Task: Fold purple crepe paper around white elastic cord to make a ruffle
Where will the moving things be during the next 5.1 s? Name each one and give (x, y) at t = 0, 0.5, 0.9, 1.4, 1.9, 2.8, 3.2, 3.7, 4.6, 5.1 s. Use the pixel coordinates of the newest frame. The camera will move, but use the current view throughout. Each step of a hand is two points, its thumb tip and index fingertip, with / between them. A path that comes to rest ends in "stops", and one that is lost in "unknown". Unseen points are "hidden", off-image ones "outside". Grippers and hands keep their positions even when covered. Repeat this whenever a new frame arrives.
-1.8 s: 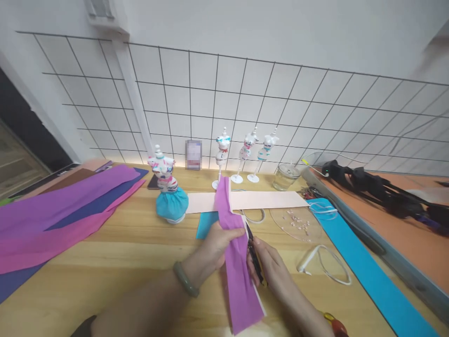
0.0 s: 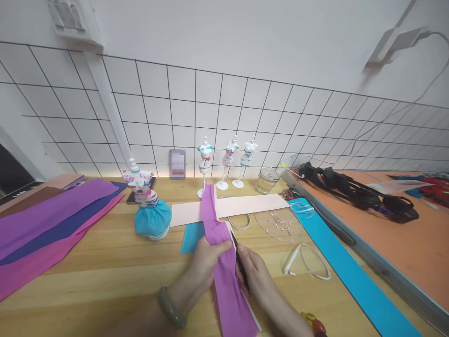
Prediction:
left hand: (236, 240)/(229, 235) (236, 240)/(229, 234) (229, 229)/(226, 231) (233, 237)/(230, 239) (237, 240)/(234, 240) (227, 230)/(234, 244) (225, 237)/(224, 232) (230, 235)/(225, 234) (233, 236)/(225, 231) (232, 235)/(226, 227)
right hand: (238, 245)/(239, 271) (238, 243)/(238, 268) (237, 245)/(238, 269) (238, 245)/(238, 281) (240, 244)/(239, 276) stops

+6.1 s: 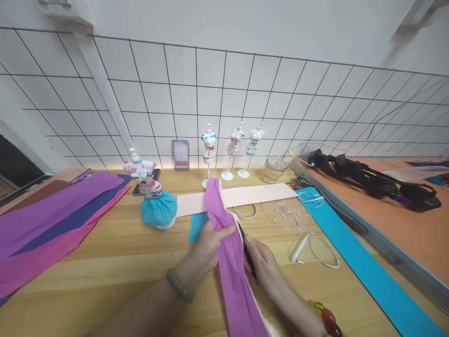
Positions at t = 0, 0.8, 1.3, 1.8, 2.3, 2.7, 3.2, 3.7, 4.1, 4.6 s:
purple crepe paper strip with white edge: (231, 256) (232, 257) (229, 255) (229, 259) (241, 260) (232, 255) (229, 258) (228, 256) (231, 259) (231, 257)
black and yellow thread snips: (248, 254) (248, 254) (247, 252) (274, 226) (264, 227) (258, 234) (258, 234) (259, 235) (256, 239) (259, 229)
left hand: (239, 226)/(232, 218) (240, 226)/(232, 218) (232, 219)/(228, 212) (238, 226)/(236, 215) (245, 229)/(251, 228) (238, 224)/(238, 222) (235, 222)/(233, 223) (233, 223)/(227, 218) (237, 226)/(233, 219) (238, 226)/(234, 220)
right hand: (246, 236)/(248, 262) (246, 235)/(247, 259) (246, 237)/(246, 267) (270, 217)/(267, 224) (250, 229)/(263, 245) (241, 242)/(244, 244) (240, 242)/(240, 243) (248, 234)/(243, 233) (240, 241)/(247, 251) (245, 232)/(243, 237)

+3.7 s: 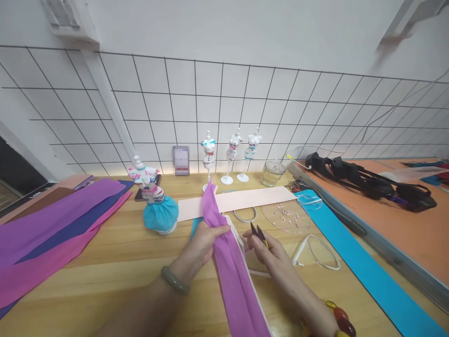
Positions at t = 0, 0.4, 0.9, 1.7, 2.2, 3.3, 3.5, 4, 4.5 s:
purple crepe paper strip with white edge: (229, 259) (232, 262) (233, 260) (233, 260) (236, 261) (240, 258) stops
black and yellow thread snips: (260, 238) (257, 241) (260, 232) (251, 256) (250, 256) (252, 252) stops
left hand: (234, 226)/(228, 221) (238, 229)/(234, 222) (238, 229)/(235, 223) (241, 231)/(238, 229) (245, 234)/(241, 228) (247, 233)/(243, 224) stops
right hand: (249, 237)/(243, 236) (241, 244)/(249, 254) (246, 235)/(244, 240) (245, 238)/(249, 263) (248, 239)/(243, 254) (250, 238)/(243, 253) (251, 238)/(245, 254) (251, 237)/(247, 255) (251, 236)/(243, 251)

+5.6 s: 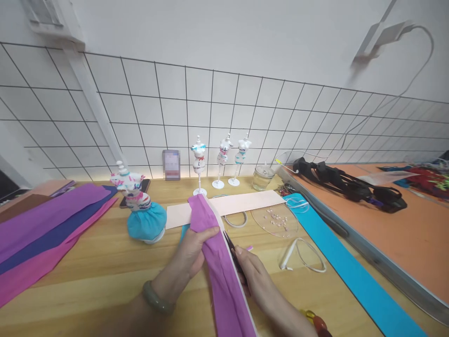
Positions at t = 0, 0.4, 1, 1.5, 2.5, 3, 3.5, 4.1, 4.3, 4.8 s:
purple crepe paper strip with white edge: (220, 265) (223, 267) (228, 271) (228, 270) (228, 265) (228, 265) (229, 264) (224, 267) (222, 264) (226, 267)
black and yellow thread snips: (236, 259) (238, 260) (239, 255) (239, 253) (238, 251) (237, 250) (238, 246) stops
left hand: (222, 227)/(216, 218) (227, 232)/(223, 224) (233, 240)/(228, 231) (234, 239)/(229, 228) (235, 239)/(229, 230) (235, 239)/(229, 231) (229, 231)/(227, 226) (226, 231)/(220, 225) (226, 233)/(220, 226) (231, 237)/(224, 230)
right hand: (235, 246)/(228, 265) (236, 244)/(235, 268) (239, 242)/(224, 252) (239, 243)/(227, 256) (240, 242)/(226, 250) (242, 240)/(230, 255) (240, 239)/(234, 257) (237, 243)/(223, 256) stops

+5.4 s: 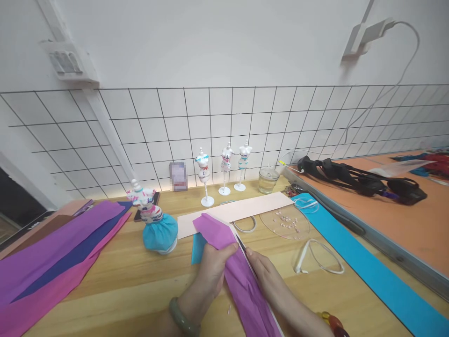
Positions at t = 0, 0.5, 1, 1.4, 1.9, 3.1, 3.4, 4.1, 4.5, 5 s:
purple crepe paper strip with white edge: (239, 273) (237, 270) (234, 267) (233, 268) (238, 271) (244, 279) (246, 280) (238, 277) (236, 281) (239, 284)
black and yellow thread snips: (245, 252) (244, 251) (244, 253) (245, 260) (248, 260) (247, 253) (247, 253) (245, 255) (246, 263) (247, 261)
left hand: (240, 243)/(233, 236) (240, 243)/(232, 236) (229, 231)/(227, 228) (233, 237)/(227, 231) (240, 242)/(233, 237) (242, 244)/(234, 236) (243, 244)/(234, 236) (225, 227)/(225, 227) (232, 236)/(225, 229) (239, 242)/(232, 237)

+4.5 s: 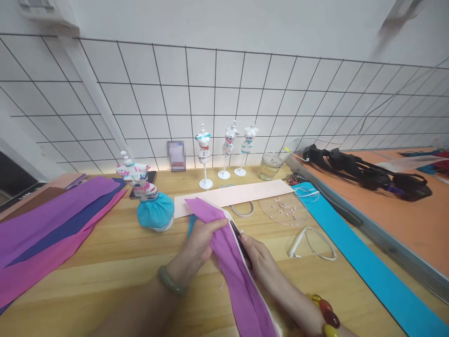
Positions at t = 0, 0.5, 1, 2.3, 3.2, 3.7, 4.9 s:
purple crepe paper strip with white edge: (231, 262) (234, 265) (234, 261) (229, 252) (246, 270) (242, 268) (240, 272)
black and yellow thread snips: (242, 246) (244, 244) (249, 236) (287, 215) (255, 224) (254, 225) (251, 227)
thin trimmed paper sliver: hidden hidden (232, 214) (252, 201) (293, 238) stops
left hand: (230, 219)/(223, 212) (237, 226)/(229, 220) (220, 209)/(215, 203) (200, 199)/(197, 195) (242, 227)/(244, 216) (237, 220)/(239, 215) (231, 219)/(226, 214)
right hand: (241, 235)/(233, 249) (242, 233)/(231, 243) (249, 223)/(239, 237) (283, 205)/(280, 208) (242, 234)/(239, 226) (242, 232)/(240, 229) (237, 239)/(238, 230)

